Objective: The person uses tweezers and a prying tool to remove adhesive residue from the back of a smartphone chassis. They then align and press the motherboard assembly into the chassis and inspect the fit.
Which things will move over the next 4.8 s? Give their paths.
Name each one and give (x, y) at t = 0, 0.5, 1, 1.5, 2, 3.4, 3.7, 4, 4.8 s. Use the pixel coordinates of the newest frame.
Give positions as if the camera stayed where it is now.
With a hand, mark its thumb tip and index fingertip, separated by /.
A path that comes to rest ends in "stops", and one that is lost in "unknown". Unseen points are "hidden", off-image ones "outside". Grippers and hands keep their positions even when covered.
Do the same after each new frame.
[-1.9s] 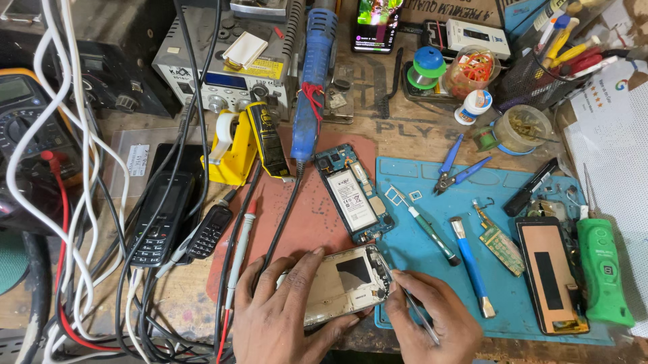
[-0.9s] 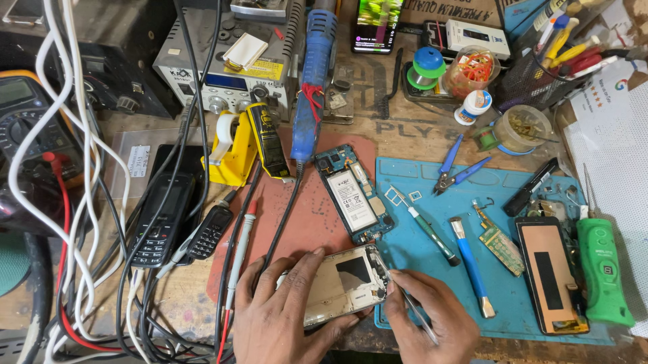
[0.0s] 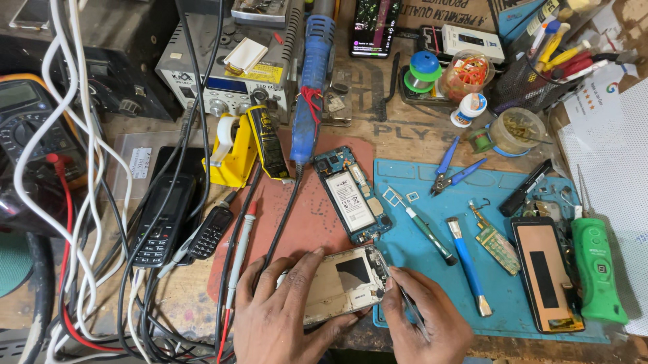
curved metal tweezers: (407, 301) (408, 296) (414, 296) (413, 297) (412, 297) hidden hidden hidden (423, 308)
left hand: (351, 321)/(316, 247) (349, 322)/(315, 247) (352, 322)/(318, 247) (350, 327)/(314, 248) (351, 325)/(315, 248) (341, 328)/(308, 252) (339, 328)/(308, 252) (346, 320)/(312, 248) (349, 326)/(313, 253)
right hand: (390, 285)/(399, 268) (391, 286)/(399, 266) (395, 284)/(401, 265) (393, 286)/(401, 269) (394, 288)/(403, 270) outside (643, 213)/(614, 154) outside/(646, 147) (410, 297)/(416, 274)

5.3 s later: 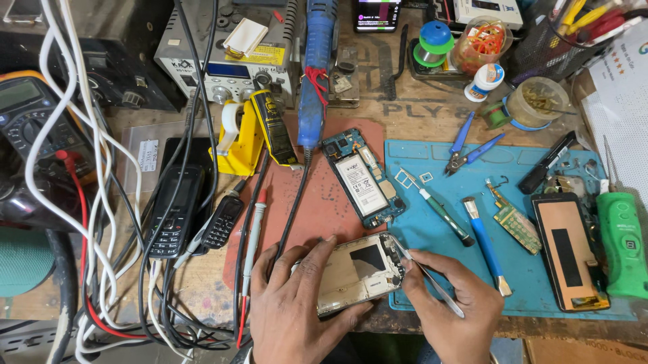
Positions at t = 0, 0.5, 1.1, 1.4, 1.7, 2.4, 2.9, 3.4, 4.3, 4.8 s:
curved metal tweezers: (429, 280) (429, 269) (444, 269) (439, 268) (446, 271) (441, 278) (460, 255) (458, 246) stops
right hand: (410, 272)/(417, 252) (409, 262)/(412, 243) (417, 256)/(422, 240) (414, 261)/(423, 239) (417, 267)/(425, 248) (414, 271)/(421, 254) (433, 248)/(436, 238) stops

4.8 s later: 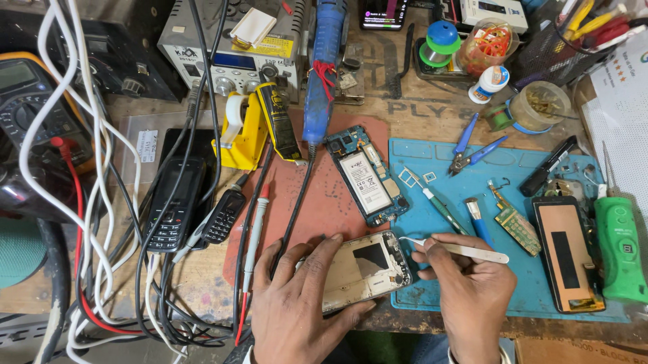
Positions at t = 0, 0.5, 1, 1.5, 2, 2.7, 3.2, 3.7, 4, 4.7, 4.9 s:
curved metal tweezers: (456, 249) (458, 251) (451, 309) (442, 311) (443, 309) (442, 309) (424, 311) (435, 299) stops
right hand: (433, 245)/(435, 236) (433, 246)/(436, 238) (424, 292)/(432, 278) (413, 288)/(426, 276) (414, 291)/(426, 280) (410, 286)/(423, 270) (403, 297)/(415, 282) (412, 292)/(430, 274) (413, 291)/(434, 275) stops

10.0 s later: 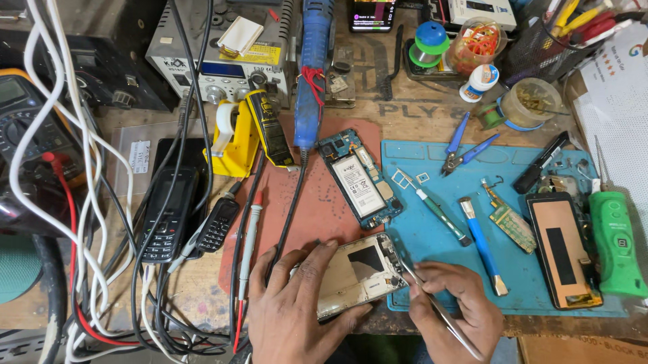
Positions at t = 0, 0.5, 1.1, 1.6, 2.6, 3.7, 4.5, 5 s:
curved metal tweezers: (440, 311) (455, 303) (455, 296) (463, 287) (493, 286) (454, 252) stops
blue-handled tool with metal ends: (483, 246) (483, 246) (483, 246) (483, 246) (483, 246) (498, 233) (432, 302) (430, 296)
left hand: (364, 311)/(327, 241) (364, 311)/(327, 241) (367, 309)/(328, 241) (366, 309)/(329, 241) (367, 310)/(326, 237) (363, 307)/(339, 255) (374, 307)/(333, 241) (376, 309)/(333, 246)
right hand: (413, 285)/(427, 283) (424, 289)/(434, 270) (425, 288)/(442, 274) (429, 285)/(451, 271) (482, 271)/(460, 274) (491, 254)/(503, 238) (418, 308)/(425, 281) (420, 298)/(424, 277)

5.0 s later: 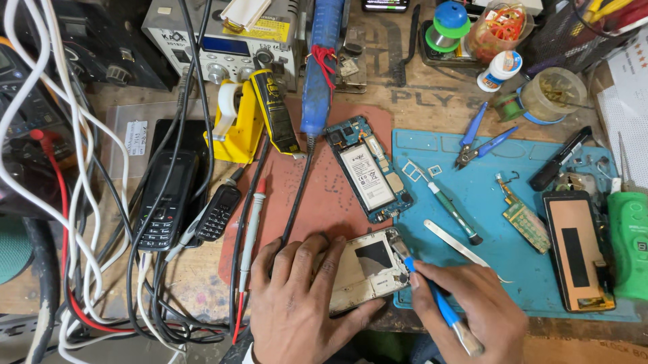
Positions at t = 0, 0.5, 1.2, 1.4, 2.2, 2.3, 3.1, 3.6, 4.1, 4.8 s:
blue-handled tool with metal ends: (436, 294) (444, 311) (434, 286) (446, 319) (433, 289) (439, 289) (538, 292) (523, 294) (515, 293) (534, 263)
left hand: (378, 303)/(336, 238) (380, 304)/(338, 239) (379, 305)/(338, 241) (379, 304)/(338, 241) (383, 310)/(345, 243) (384, 309)/(345, 243) (387, 321)/(334, 231) (322, 314)/(274, 244) (322, 315)/(286, 247) (315, 344)/(312, 345)
right hand: (422, 293)/(428, 273) (421, 293)/(430, 274) (413, 275)/(420, 258) (420, 295)/(425, 275) (406, 272)/(413, 246) (411, 270)/(420, 244) (527, 260)/(517, 264) (510, 263)/(498, 264) (502, 262)/(494, 258) (526, 263)/(540, 259)

